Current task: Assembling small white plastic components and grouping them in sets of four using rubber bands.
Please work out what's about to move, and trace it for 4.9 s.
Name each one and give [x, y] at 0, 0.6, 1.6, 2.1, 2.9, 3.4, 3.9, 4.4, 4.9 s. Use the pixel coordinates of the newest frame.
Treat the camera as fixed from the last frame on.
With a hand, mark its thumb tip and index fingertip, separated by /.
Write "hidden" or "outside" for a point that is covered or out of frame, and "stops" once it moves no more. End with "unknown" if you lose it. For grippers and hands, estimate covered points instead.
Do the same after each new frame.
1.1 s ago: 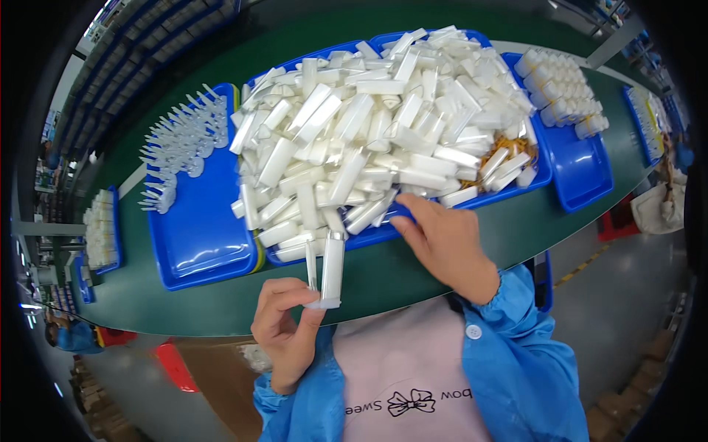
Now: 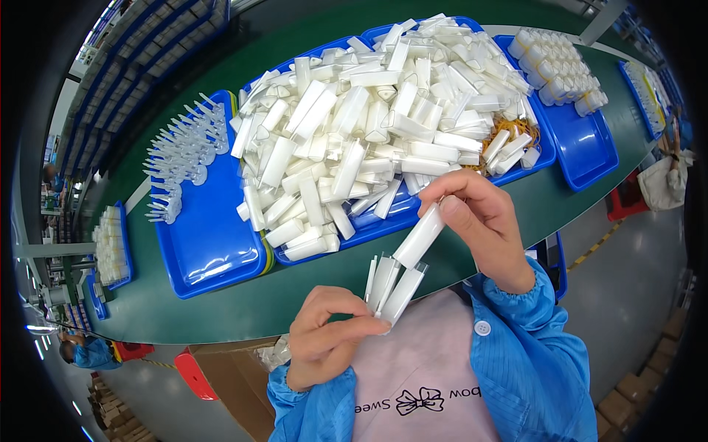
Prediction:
clear pronged holder with white components: [387, 293] [394, 297] [354, 271] [348, 277] [382, 295] [391, 288] [371, 290] [333, 287] [409, 283]
white plastic component: [419, 235] [414, 261] hidden hidden hidden hidden hidden hidden hidden
white plastic component: [347, 170] [347, 170] [346, 172] [371, 187] [385, 243] hidden hidden hidden hidden
yellow rubber band: hidden hidden hidden hidden hidden hidden [518, 124] [544, 124] [515, 169]
left hand: [373, 327]/[381, 325] [365, 338]/[393, 327] [345, 302]/[344, 296] [343, 310]/[337, 306] [361, 332]/[378, 324] [392, 333]/[320, 254] [383, 312]/[392, 276] [383, 297]/[349, 230] [426, 290]/[413, 266]
right hand: [445, 203]/[424, 196] [433, 228]/[420, 221] [362, 166]/[374, 137] [383, 176]/[404, 167] [386, 216]/[381, 198] [387, 290]/[380, 270] [527, 130]/[531, 122] [551, 126]/[554, 129] [431, 292]/[433, 283]

